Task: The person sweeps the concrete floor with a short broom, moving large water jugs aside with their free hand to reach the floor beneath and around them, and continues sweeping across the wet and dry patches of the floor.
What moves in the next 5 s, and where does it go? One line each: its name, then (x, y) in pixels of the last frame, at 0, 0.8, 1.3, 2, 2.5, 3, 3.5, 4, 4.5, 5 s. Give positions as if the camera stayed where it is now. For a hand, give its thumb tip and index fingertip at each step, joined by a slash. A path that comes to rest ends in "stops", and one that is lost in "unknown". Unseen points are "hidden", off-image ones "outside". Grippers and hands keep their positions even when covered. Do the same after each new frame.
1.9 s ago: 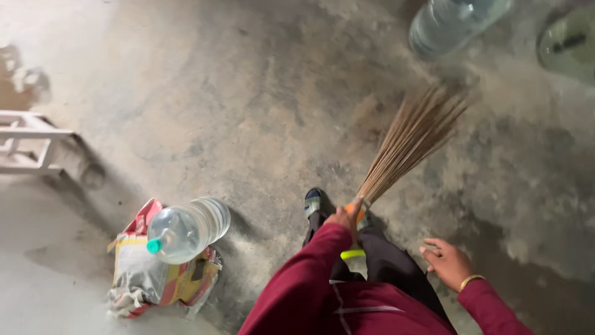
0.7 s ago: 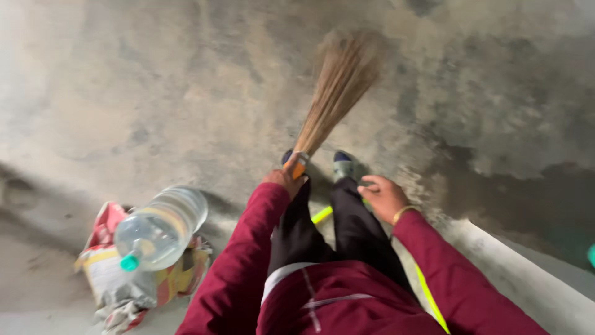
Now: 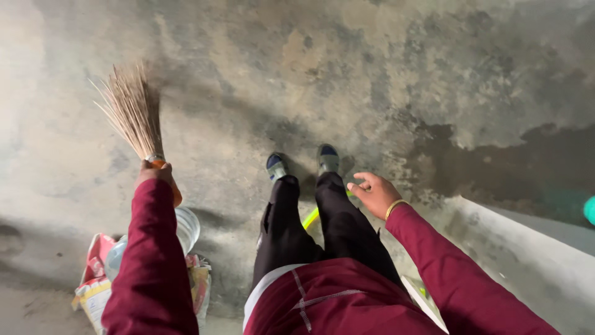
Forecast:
short stick broom with orange handle: (142, 135) (351, 72) (447, 79) (309, 65) (270, 43) (363, 119) (162, 91) (366, 79) (355, 65) outside
left hand: (173, 158)/(146, 152) (366, 156)/(343, 113) (361, 121)/(355, 106) (278, 143)/(276, 139) (274, 100)/(271, 95) (270, 133)/(268, 129) (234, 148)/(232, 144) (260, 116)/(259, 113) (252, 113)/(250, 110) (283, 28)/(288, 55)
right hand: (346, 185)/(354, 173) (347, 125)/(335, 128) (417, 95)/(415, 100) (317, 121)/(321, 87) (302, 123)/(309, 89) (348, 153)/(356, 145) (226, 137)/(227, 105) (364, 130)/(373, 116) (341, 98)/(346, 90) (296, 53)/(290, 30)

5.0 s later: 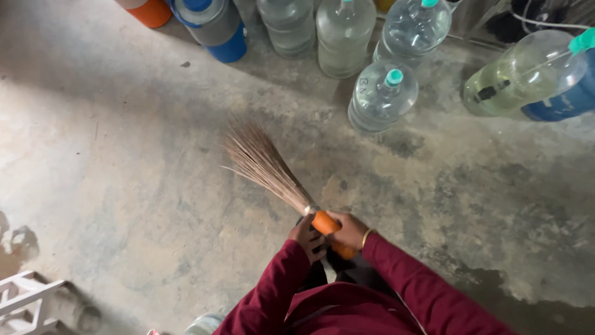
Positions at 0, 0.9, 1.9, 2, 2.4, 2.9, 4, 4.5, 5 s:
short stick broom with orange handle: (288, 188) (308, 126) (307, 189) (301, 190) (295, 180) (325, 205) (323, 248) (323, 254) (327, 262)
clear water jug marked BN with teal cap: (382, 96) (382, 96) (382, 96) (382, 96) (382, 96) (382, 96) (386, 106) (375, 129) (360, 142)
left hand: (313, 210)/(319, 222) (335, 147)/(325, 153) (340, 198)/(332, 202) (343, 203)/(325, 210) (336, 198)/(316, 206) (373, 224)/(364, 241) (382, 241)/(382, 252) (389, 252)/(390, 259) (393, 262)/(393, 271)
right hand: (318, 238)/(318, 212) (351, 181)/(357, 167) (393, 126)/(397, 121) (388, 131)/(392, 126) (390, 146)/(395, 141) (396, 103)/(404, 97) (395, 103)/(403, 104) (384, 153)/(385, 155) (412, 153)/(397, 134)

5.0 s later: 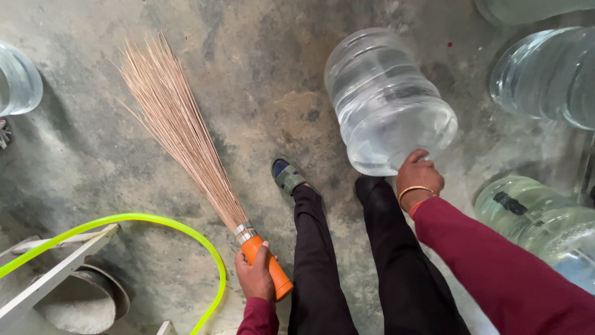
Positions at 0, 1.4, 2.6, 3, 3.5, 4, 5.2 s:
short stick broom with orange handle: (205, 169) (180, 205) (171, 230) (174, 223) (176, 250) (165, 244) (218, 128)
clear water jug marked BN with teal cap: (389, 102) (317, 76) (266, 119) (243, 122) (216, 137) (175, 146) (166, 148)
left hand: (263, 244)/(255, 245) (248, 258)/(243, 259) (239, 265)/(239, 266) (248, 263)/(247, 265) (252, 277)/(252, 277) (246, 275)/(246, 276) (276, 244)/(235, 223)
right hand: (410, 181)/(429, 149) (342, 134)/(356, 93) (303, 181)/(312, 166) (257, 174)/(269, 169) (229, 187)/(220, 146) (149, 171)/(146, 164) (288, 200)/(282, 192)

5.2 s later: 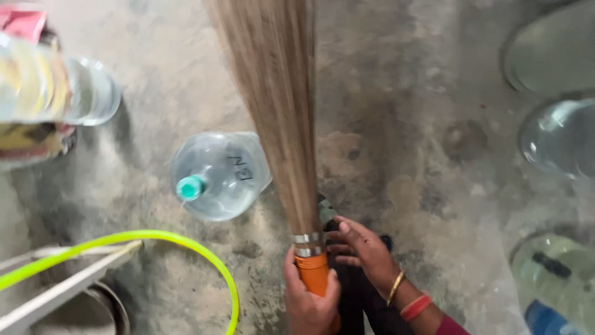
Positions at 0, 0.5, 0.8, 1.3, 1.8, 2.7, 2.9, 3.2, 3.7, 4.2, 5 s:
short stick broom with orange handle: (290, 154) (457, 238) (484, 288) (472, 253) (408, 128) (433, 227) (405, 150) (437, 117) (450, 294) (400, 140) (402, 212)
left hand: (332, 272)/(292, 245) (402, 331)/(394, 300) outside/(391, 315) (376, 292)/(374, 265) (281, 238)/(274, 214) (315, 248)/(310, 230) (310, 250)/(304, 227) (312, 247)/(309, 228) (326, 272)/(325, 254) (328, 264)/(334, 254) (311, 254)/(308, 243)
right hand: (347, 227)/(335, 221) (394, 309)/(404, 292) (405, 312)/(410, 314) (413, 242)/(444, 258) (372, 171)/(410, 140) (351, 253)/(382, 255) (356, 203)/(377, 175) (389, 218)/(424, 181) (384, 318)/(419, 328) (379, 227)/(413, 174) (340, 268)/(359, 251)

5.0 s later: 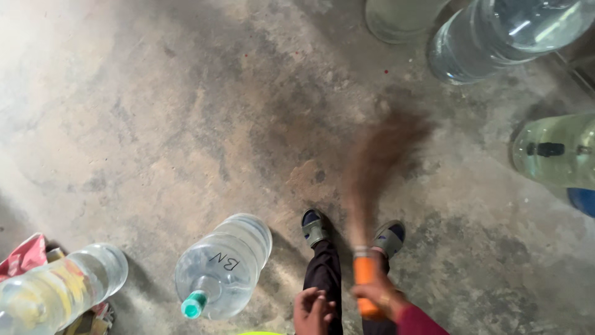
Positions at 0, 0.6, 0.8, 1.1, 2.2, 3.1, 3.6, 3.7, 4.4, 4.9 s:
short stick broom with orange handle: (367, 205) (328, 176) (426, 207) (455, 240) (473, 280) (401, 200) (481, 287) (441, 259) (422, 208) (380, 167)
left hand: (321, 288)/(314, 281) (311, 284)/(314, 286) (319, 285)/(327, 288) (317, 282)/(324, 286) (282, 294)/(288, 299) (308, 288)/(303, 283) (319, 311)/(316, 301) (319, 313)/(317, 304) (430, 252)/(439, 267) (441, 221)/(423, 221)
right hand: (345, 287)/(358, 260) (346, 293)/(365, 236) (397, 303)/(427, 277) (405, 260)/(419, 251) (424, 306)/(434, 303) (402, 314)/(426, 255) (448, 331)/(464, 296) (416, 324)/(430, 273) outside/(453, 251) (464, 297)/(439, 244)

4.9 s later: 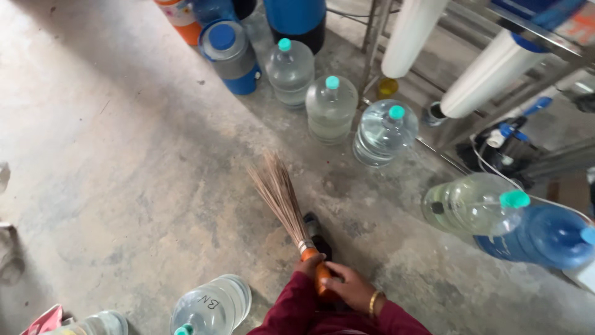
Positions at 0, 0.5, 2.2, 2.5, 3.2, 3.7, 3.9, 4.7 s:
short stick broom with orange handle: (293, 221) (283, 189) (294, 186) (297, 166) (295, 170) (293, 165) (289, 169) (283, 180)
clear water jug with teal cap and yellow sticker: (385, 132) (385, 132) hidden (389, 137) (393, 163) (368, 177) (357, 181) (347, 210)
left hand: (325, 249)/(323, 253) (318, 208)/(314, 212) (337, 229)/(324, 230) (323, 203)/(313, 207) (326, 209)/(319, 214) (321, 204)/(315, 210) (314, 207)/(309, 213) (305, 214)/(297, 218)
right hand: (316, 278)/(316, 258) (345, 225)/(348, 214) unknown

